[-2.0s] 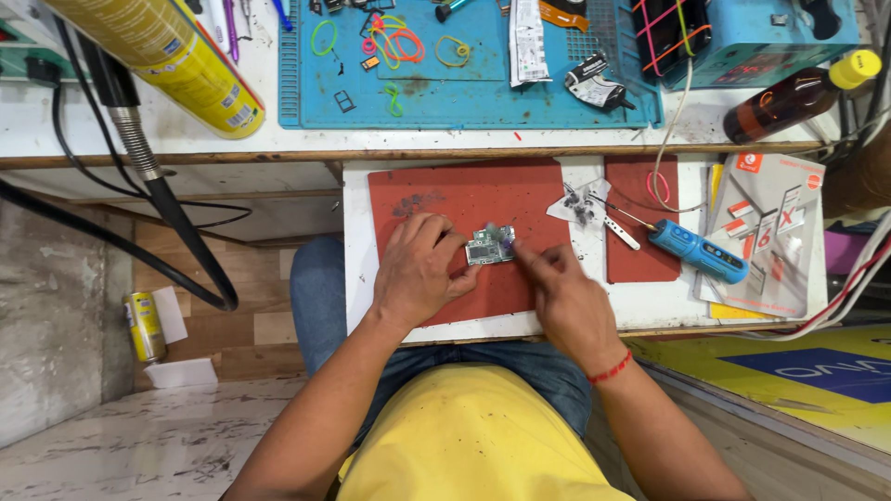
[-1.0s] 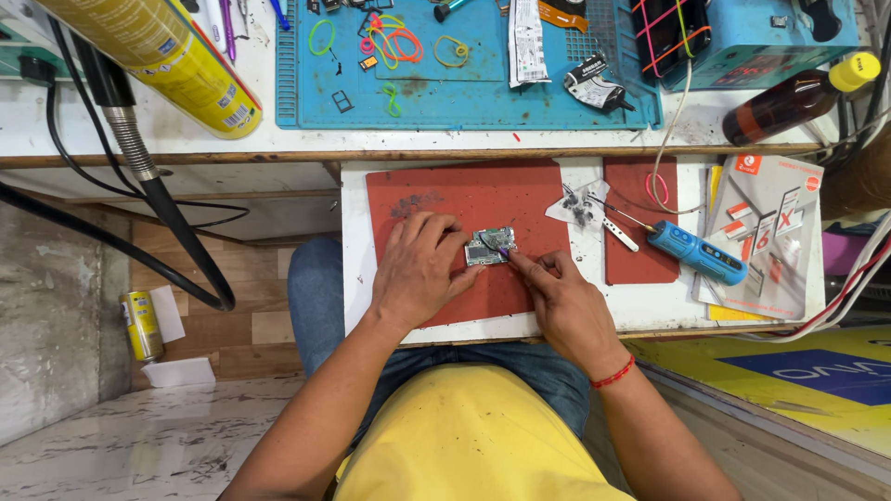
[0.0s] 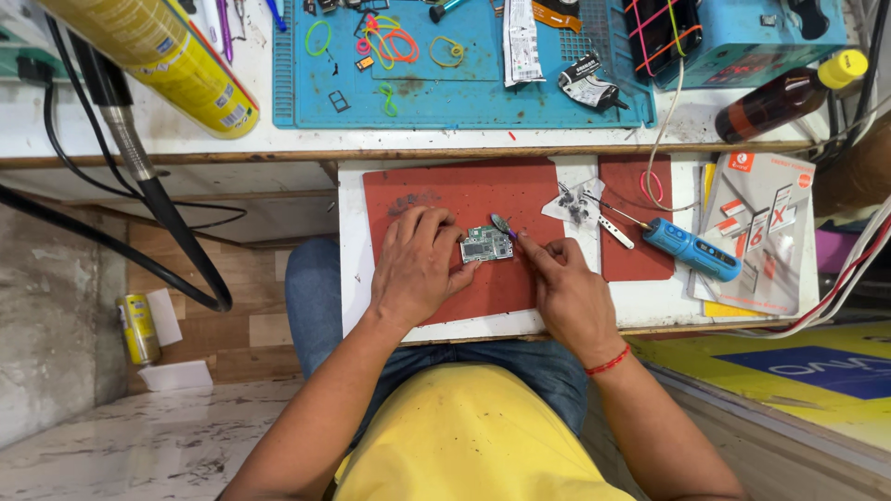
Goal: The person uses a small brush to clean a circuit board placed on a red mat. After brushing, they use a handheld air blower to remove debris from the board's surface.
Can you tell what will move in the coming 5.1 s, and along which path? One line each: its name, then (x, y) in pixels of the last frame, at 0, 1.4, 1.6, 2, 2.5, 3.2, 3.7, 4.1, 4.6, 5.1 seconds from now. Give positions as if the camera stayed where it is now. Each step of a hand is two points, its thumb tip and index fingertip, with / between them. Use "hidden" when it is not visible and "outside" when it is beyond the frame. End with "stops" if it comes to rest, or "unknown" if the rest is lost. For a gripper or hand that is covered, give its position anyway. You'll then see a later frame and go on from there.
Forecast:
small purple-handled brush: (511, 235) (513, 232) (510, 233) (499, 252) (509, 237) (499, 247) (493, 256) (493, 239) (486, 251) (497, 244)
right hand: (539, 274)/(520, 241) (545, 275)/(519, 240) (537, 285)/(507, 246) (539, 285)/(503, 248) (540, 279)/(515, 243) (535, 286)/(505, 247) (531, 289)/(501, 254) (528, 276)/(498, 238) (521, 281)/(494, 246) (529, 279)/(500, 243)

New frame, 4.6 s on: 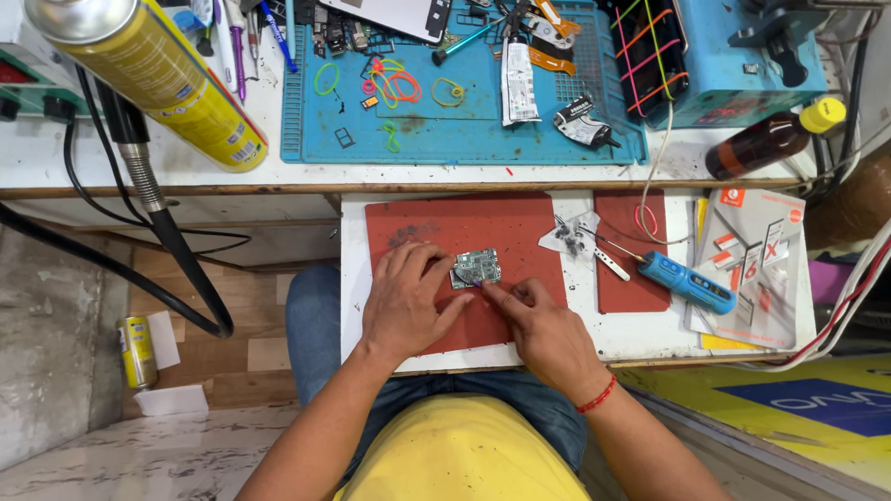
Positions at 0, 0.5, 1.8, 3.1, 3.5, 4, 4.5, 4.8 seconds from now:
small purple-handled brush: (479, 284) (489, 277) (477, 256) (484, 281) (476, 278) (478, 275) (500, 266) (496, 258)
right hand: (513, 314)/(486, 279) (521, 312)/(492, 276) (512, 301)/(487, 263) (521, 312)/(488, 278) (511, 308)/(484, 275) (513, 306)/(481, 275) (530, 300)/(502, 268) (526, 298)/(505, 264)

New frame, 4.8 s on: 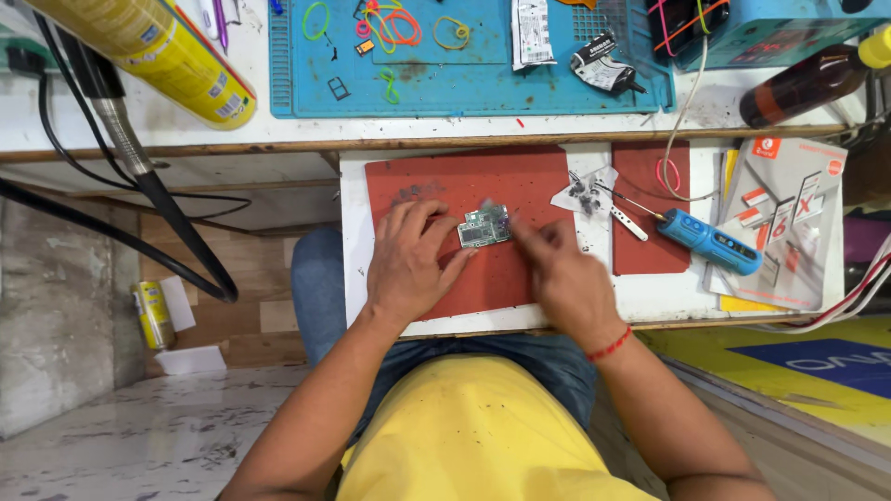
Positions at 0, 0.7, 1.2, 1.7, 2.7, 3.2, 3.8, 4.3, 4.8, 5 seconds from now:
small purple-handled brush: (507, 220) (498, 240) (511, 223) (499, 231) (502, 231) (493, 235) (499, 225) (518, 212) (501, 231) (502, 221)
right hand: (538, 262)/(517, 226) (531, 276)/(504, 239) (544, 268)/(517, 228) (535, 274)/(503, 231) (537, 270)/(506, 233) (532, 271)/(496, 235) (533, 265)/(504, 229) (547, 261)/(526, 216) (538, 271)/(506, 232) (535, 264)/(509, 226)

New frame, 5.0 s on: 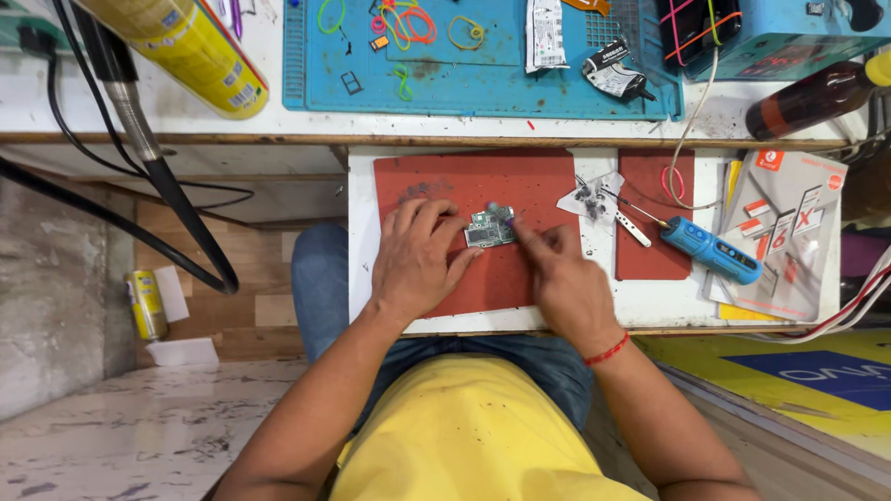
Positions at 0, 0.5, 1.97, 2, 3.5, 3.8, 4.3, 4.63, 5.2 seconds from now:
small purple-handled brush: (510, 220) (506, 234) (510, 238) (523, 228) (497, 239) (509, 213) (505, 231) (506, 241) (487, 231)
right hand: (541, 263)/(516, 225) (544, 271)/(506, 231) (550, 273)/(522, 231) (555, 270)/(528, 229) (531, 273)/(502, 236) (537, 257)/(516, 220) (537, 270)/(508, 229) (540, 274)/(510, 236) (526, 273)/(498, 239)

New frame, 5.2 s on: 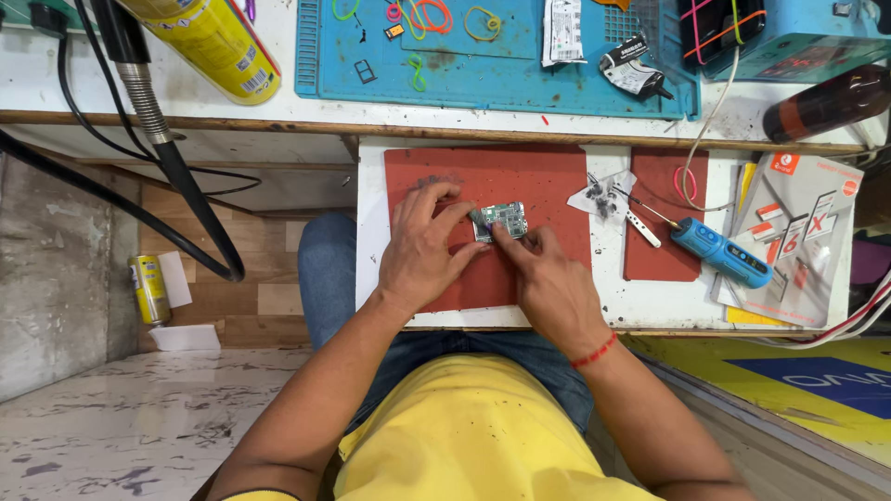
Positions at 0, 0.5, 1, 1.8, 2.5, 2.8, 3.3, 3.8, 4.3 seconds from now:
small purple-handled brush: (491, 228) (515, 231) (499, 235) (494, 237) (506, 235) (523, 213) (510, 214) (522, 208) (501, 217)
right hand: (530, 272)/(502, 237) (542, 275)/(518, 234) (533, 270)/(504, 231) (534, 273)/(506, 232) (538, 270)/(508, 228) (549, 261)/(527, 222) (538, 258)/(517, 221) (548, 253)/(528, 216) (532, 258)/(507, 220)

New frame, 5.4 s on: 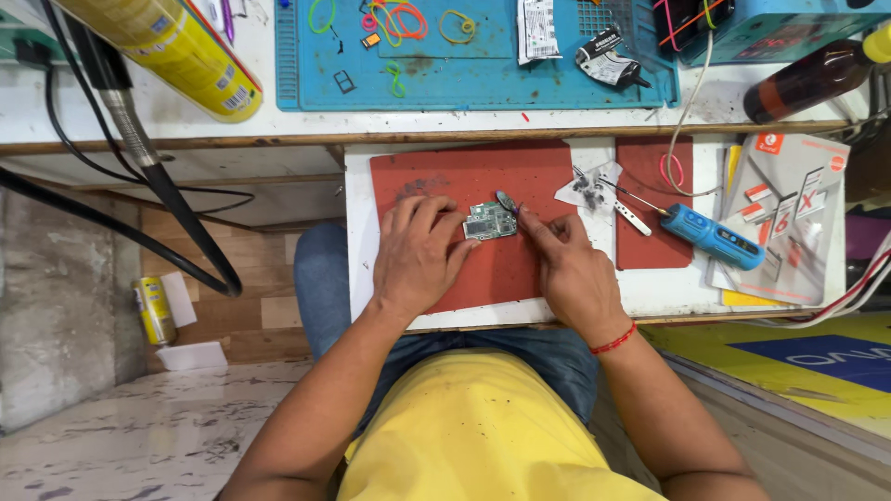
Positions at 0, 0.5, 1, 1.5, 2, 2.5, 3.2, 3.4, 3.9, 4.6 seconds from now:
small purple-handled brush: (515, 210) (514, 216) (515, 213) (510, 217) (502, 229) (493, 240) (497, 232) (498, 223) (489, 241) (501, 237)
right hand: (545, 255)/(523, 218) (539, 260)/(521, 225) (543, 264)/(524, 225) (543, 260)/(517, 220) (540, 267)/(506, 228) (529, 272)/(501, 236) (528, 266)/(500, 230) (535, 263)/(502, 224) (527, 273)/(495, 241) (536, 271)/(503, 233)

